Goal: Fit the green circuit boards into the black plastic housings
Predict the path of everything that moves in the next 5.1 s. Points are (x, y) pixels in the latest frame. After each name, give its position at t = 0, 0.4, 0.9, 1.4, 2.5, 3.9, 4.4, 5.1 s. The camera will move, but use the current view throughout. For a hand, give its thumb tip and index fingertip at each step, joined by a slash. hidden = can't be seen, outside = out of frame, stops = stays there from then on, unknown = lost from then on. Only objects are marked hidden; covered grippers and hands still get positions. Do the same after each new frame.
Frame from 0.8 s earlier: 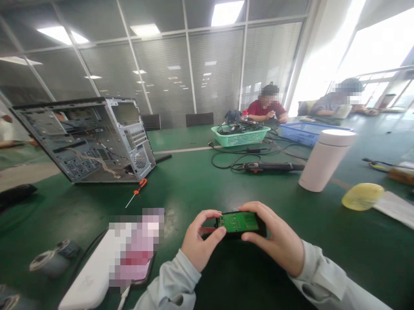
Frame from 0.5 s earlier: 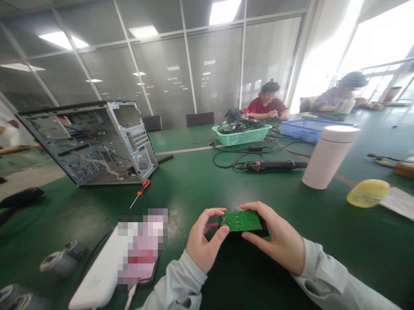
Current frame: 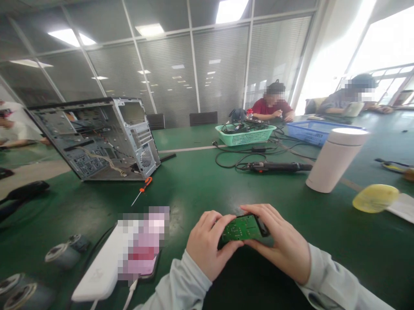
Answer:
green circuit board with small display: (239, 229) (214, 213) (216, 215) (213, 213) (221, 212) (242, 226) (244, 226) (240, 230)
black plastic housing: (249, 233) (256, 220) (256, 218) (251, 211) (379, 240) stops
left hand: (241, 240)/(235, 218) (212, 209)/(227, 215) (208, 206)/(228, 217) (205, 205)/(225, 215) (223, 215)/(218, 212) (232, 237)/(228, 212) (234, 238)/(230, 216) (230, 239)/(230, 227)
right hand: (246, 234)/(241, 211) (254, 223)/(251, 197) (253, 205)/(244, 221) (254, 206)/(239, 212) (365, 237)/(349, 202) (244, 232)/(240, 221) (247, 230)/(241, 221) (243, 235)/(236, 221)

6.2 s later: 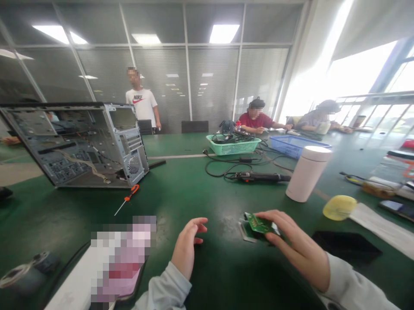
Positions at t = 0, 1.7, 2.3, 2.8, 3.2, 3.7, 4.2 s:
green circuit board with small display: (259, 226) (299, 232) (261, 230) (236, 229) (232, 229) (234, 236) (232, 239)
black plastic housing: (346, 246) (297, 237) (239, 236) (239, 230) (235, 232) (235, 238) (235, 243)
left hand: (197, 224)/(206, 222) (204, 234)/(211, 227) (206, 243)/(215, 244) (202, 242)/(210, 226) (210, 234)/(213, 218) (217, 242)/(217, 234) (224, 251)/(220, 226)
right hand: (270, 229)/(258, 216) (300, 243)/(296, 222) (235, 220)/(237, 234) (239, 227)/(226, 242) (236, 238)/(233, 227) (232, 247)/(229, 223) (232, 247)/(231, 228)

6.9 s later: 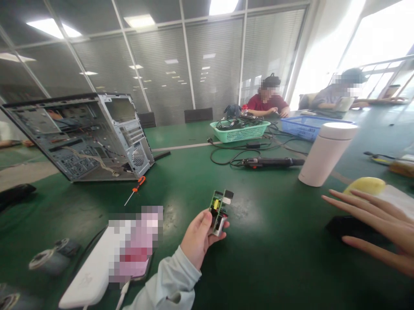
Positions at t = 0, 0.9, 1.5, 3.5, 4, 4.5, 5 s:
green circuit board with small display: (219, 212) (236, 230) (254, 227) (367, 220) (340, 218) (311, 215) (240, 222)
black plastic housing: (362, 231) (362, 231) (362, 231) (362, 231) (362, 231) (310, 219) (236, 227)
left hand: (213, 208)/(218, 212) (236, 243)/(228, 219) (212, 217)/(220, 208) (207, 212)/(217, 211) (207, 214)/(218, 213) (220, 228)/(223, 216) (223, 228)/(225, 226)
right hand: (332, 233)/(317, 199) (237, 238)/(235, 223) (247, 213)/(237, 226) (380, 219)/(361, 204) unknown

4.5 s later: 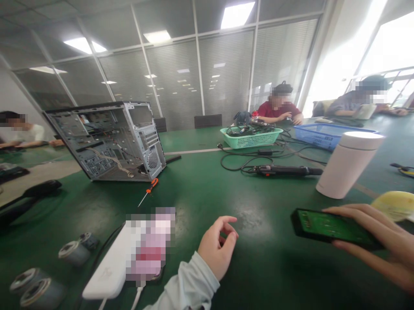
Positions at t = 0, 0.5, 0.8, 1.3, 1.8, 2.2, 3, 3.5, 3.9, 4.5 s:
green circuit board with small display: (335, 227) (257, 229) (259, 228) (263, 227) (261, 226) (259, 226) (258, 234) (256, 240) (243, 222) (224, 215)
black plastic housing: (335, 231) (256, 233) (260, 236) (265, 228) (263, 226) (262, 228) (262, 235) (263, 243) (278, 227) (278, 218)
left hand: (234, 234)/(238, 222) (238, 234)/(240, 232) (237, 234)/(240, 236) (235, 230)/(238, 233) (234, 228)/(237, 231) (236, 236)/(232, 209) (239, 236)/(241, 226) (253, 251)/(249, 225) (237, 231)/(233, 214) (221, 213)/(238, 223)
right hand: (335, 243)/(325, 214) (257, 239)/(254, 224) (260, 222)/(251, 235) (264, 225)/(252, 232) (268, 216)/(258, 222) (266, 235)/(258, 223) (263, 244)/(253, 224) (261, 248)/(252, 225) (269, 234)/(267, 201) (280, 204)/(272, 208)

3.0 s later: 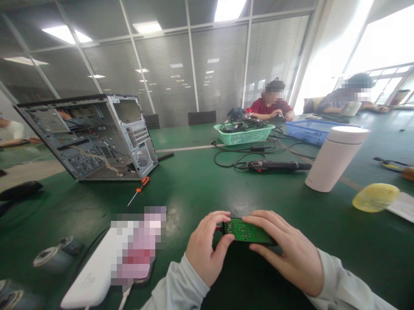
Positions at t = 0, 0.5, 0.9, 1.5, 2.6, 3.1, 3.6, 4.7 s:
green circuit board with small display: (248, 231) (246, 238) (233, 219) (214, 213) (215, 213) (215, 213) (215, 209) (245, 229)
black plastic housing: (249, 233) (249, 241) (263, 224) (264, 214) (324, 225) (333, 230) (355, 241) (355, 241)
left hand: (228, 234)/(231, 223) (242, 248)/(239, 222) (226, 229)/(223, 212) (211, 211)/(228, 220) (211, 214)/(228, 219) (211, 214)/(228, 218) (209, 209)/(216, 213) (243, 253)/(229, 211)
right hand: (252, 241)/(242, 221) (250, 245)/(241, 222) (259, 230)/(256, 197) (269, 200)/(262, 203) (316, 232)/(302, 209) unknown

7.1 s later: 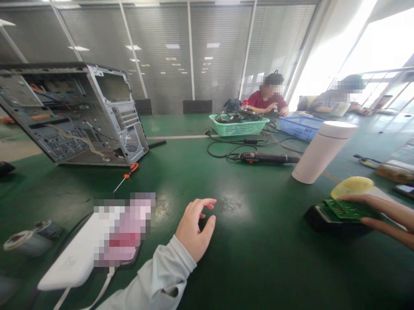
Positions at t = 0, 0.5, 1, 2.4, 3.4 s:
green circuit board with small display: hidden hidden (331, 213) (239, 205) (236, 211)
black plastic housing: (339, 221) (339, 221) (329, 216) (240, 207) (241, 212)
left hand: (211, 217)/(216, 204) (211, 219)/(217, 204) (211, 219)/(217, 205) (212, 223)/(211, 193) (217, 220)/(218, 208)

